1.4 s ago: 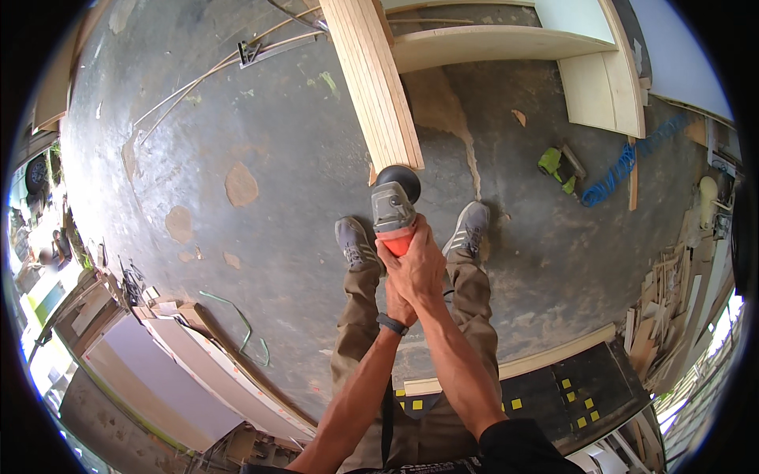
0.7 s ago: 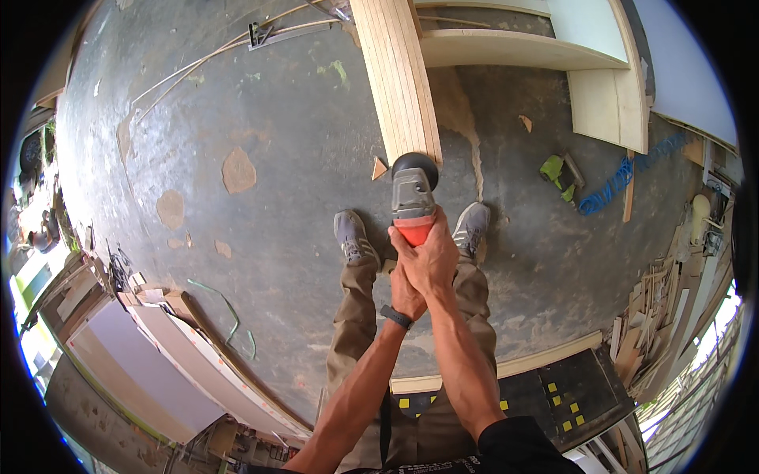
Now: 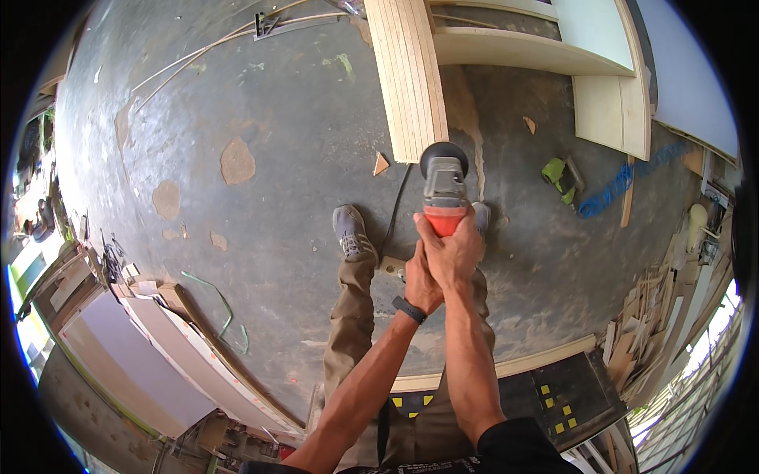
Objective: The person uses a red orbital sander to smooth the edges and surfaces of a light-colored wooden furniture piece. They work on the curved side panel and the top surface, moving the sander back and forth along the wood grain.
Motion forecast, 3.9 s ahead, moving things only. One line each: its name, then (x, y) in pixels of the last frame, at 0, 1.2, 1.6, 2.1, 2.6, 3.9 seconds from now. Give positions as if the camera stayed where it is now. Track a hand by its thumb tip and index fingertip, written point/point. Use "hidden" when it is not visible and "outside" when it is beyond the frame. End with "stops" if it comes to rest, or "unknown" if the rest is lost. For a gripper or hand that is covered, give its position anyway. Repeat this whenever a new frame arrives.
red and grey corded sander: (445, 205) (447, 207) (430, 212) (433, 212) (443, 207) (391, 194)
left hand: (462, 267)/(435, 239) (464, 265)/(435, 241) (454, 272)/(428, 241) (450, 274)/(432, 239) (448, 280)/(436, 232) (398, 255)/(408, 224)
right hand: (416, 218)/(456, 201) (420, 219)/(455, 203) (405, 225)/(443, 203) (402, 223)/(445, 208) (402, 214)/(449, 208) (369, 207)/(400, 197)

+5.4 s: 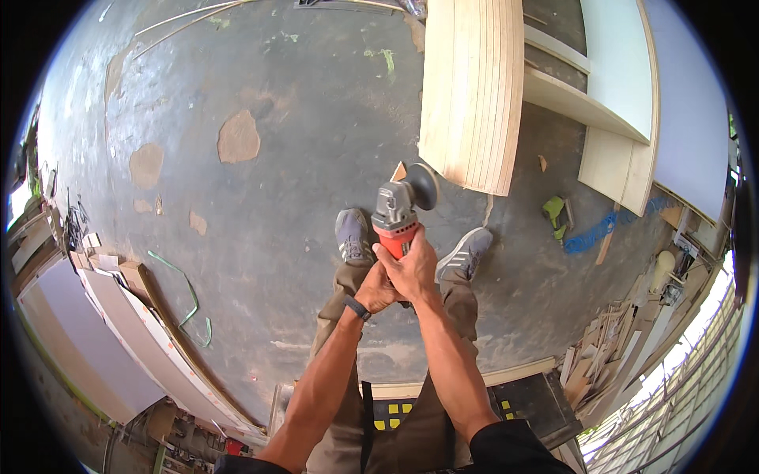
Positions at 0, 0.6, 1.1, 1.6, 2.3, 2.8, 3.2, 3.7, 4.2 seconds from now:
red and grey corded sander: (396, 230) (413, 214) (454, 233) (517, 245) (516, 246) (465, 238) (484, 238) (516, 234) (495, 226)
left hand: (420, 296)/(411, 249) (419, 287)/(413, 232) (466, 294)/(436, 241) (509, 298)/(482, 246) (510, 300)/(478, 249) (486, 295)/(448, 249) (493, 295)/(456, 247) (507, 293)/(477, 238) (504, 289)/(467, 237)
right hand: (376, 247)/(407, 227) (391, 223)/(426, 216) (441, 245)/(449, 223) (512, 260)/(504, 249) (512, 256)/(500, 247) (464, 250)/(460, 235) (476, 251)/(471, 234) (508, 243)/(499, 235) (492, 238)/(483, 228)

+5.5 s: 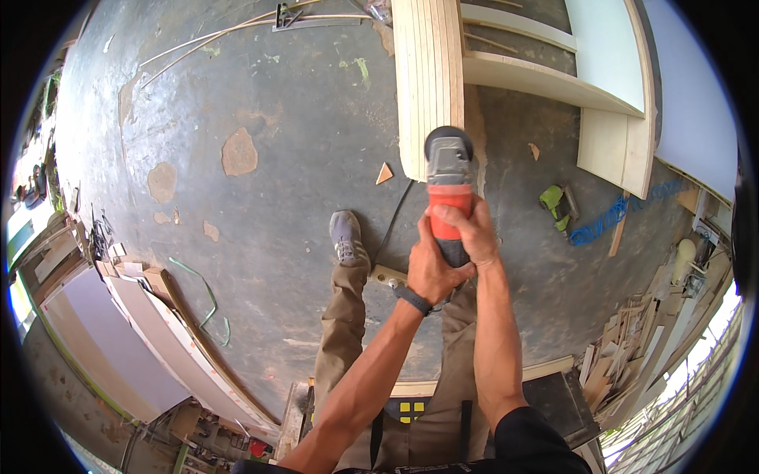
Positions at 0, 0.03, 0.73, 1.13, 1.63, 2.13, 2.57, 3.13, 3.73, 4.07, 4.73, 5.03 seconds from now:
red and grey corded sander: (449, 198) (457, 196) (461, 183) (445, 180) (494, 167) (482, 154) (439, 151) (448, 139) (539, 194) (509, 260) (475, 263) (457, 281)
left hand: (473, 265)/(433, 217) (477, 264)/(438, 213) (479, 253)/(440, 203) (476, 247)/(433, 202) (498, 241)/(460, 183) (496, 231)/(456, 176) (477, 220)/(431, 178) (485, 212)/(437, 169) (503, 226)/(472, 172) (452, 166)/(413, 139) (402, 214)/(394, 189) (399, 205)/(389, 196)
right hand: (438, 210)/(437, 198) (447, 207)/(444, 197) (451, 191)/(445, 186) (436, 191)/(433, 180) (480, 171)/(471, 167) (475, 157)/(466, 154) (430, 157)/(427, 148) (445, 142)/(438, 138) (544, 193)/(528, 178) (509, 263)/(502, 246) (460, 272)/(469, 253) (439, 286)/(451, 270)

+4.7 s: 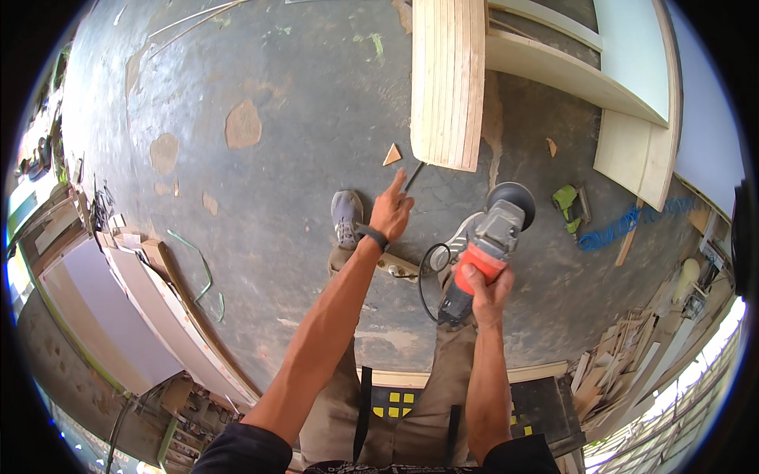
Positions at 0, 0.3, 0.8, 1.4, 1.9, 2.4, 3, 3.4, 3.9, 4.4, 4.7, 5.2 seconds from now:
red and grey corded sander: (482, 258) (460, 276) (525, 290) (516, 304) (384, 291) (278, 265) (211, 157) (343, 101) (391, 109) (392, 114) (393, 118) (403, 127)
left hand: (407, 199)/(401, 171) (404, 188)/(395, 178) (405, 177)/(392, 153) (389, 185)/(396, 162) (219, 99)/(226, 89) (402, 39)/(481, 26) (422, 41)/(495, 62) (423, 34)/(497, 47) (432, 36)/(498, 48) stops
right hand: (464, 267)/(476, 247) (441, 280)/(455, 264) (528, 282)/(524, 272) (506, 304)/(512, 293) (377, 282)/(398, 280) (279, 257)/(288, 260) (216, 166)/(226, 161) (347, 113)/(358, 107) (394, 126)/(399, 128) (395, 130)/(400, 131) (399, 126)/(399, 134) (408, 128)/(400, 140)

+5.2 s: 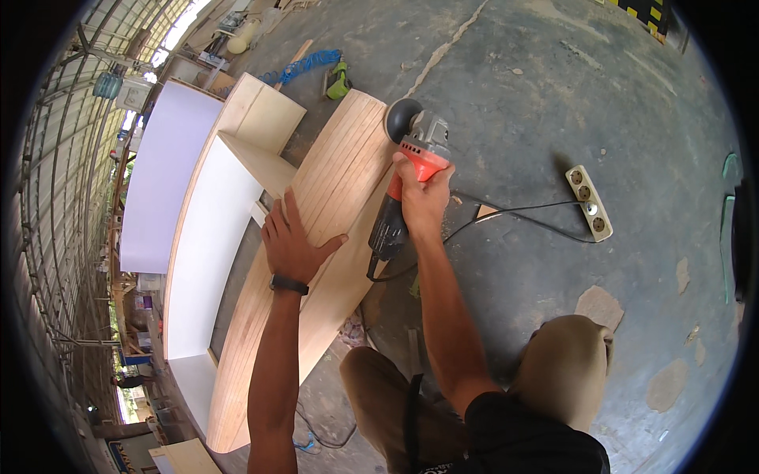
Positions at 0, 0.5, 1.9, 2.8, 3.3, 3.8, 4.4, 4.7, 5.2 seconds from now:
red and grey corded sander: (415, 167) (410, 170) (411, 224) (405, 228) (400, 228) (406, 232) (396, 234) (381, 251) (398, 246)
left hand: (343, 239)/(287, 191) (343, 240)/(287, 191) (336, 235)/(286, 186) (332, 243)/(286, 184) (328, 249)/(285, 185) (328, 254)/(284, 184) (327, 259)/(285, 190) (290, 307)/(238, 273) (285, 313)/(233, 288)
right hand: (404, 159)/(429, 161) (396, 161)/(423, 163) (393, 219)/(415, 209) (386, 225)/(406, 214) (385, 225)/(405, 213) (384, 232)/(405, 219) (379, 234)/(399, 221) (364, 252)/(385, 237) (376, 245)/(397, 237)

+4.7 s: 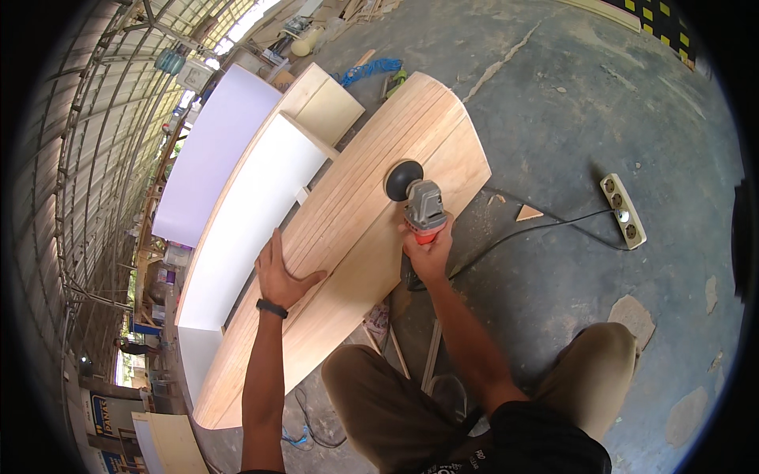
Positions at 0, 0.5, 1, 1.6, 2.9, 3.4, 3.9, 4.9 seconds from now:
red and grey corded sander: (423, 228) (441, 226) (422, 227) (440, 223) (470, 179) (439, 219) (412, 243) (436, 225)
left hand: (322, 274)/(278, 228) (315, 281)/(269, 244) stops
right hand: (407, 225)/(429, 215) (420, 221)/(440, 219) (405, 222)/(430, 219) (424, 213)/(445, 213) (458, 165)/(475, 164) (415, 220)/(438, 210) (393, 249)/(419, 225) (415, 229)/(437, 215)

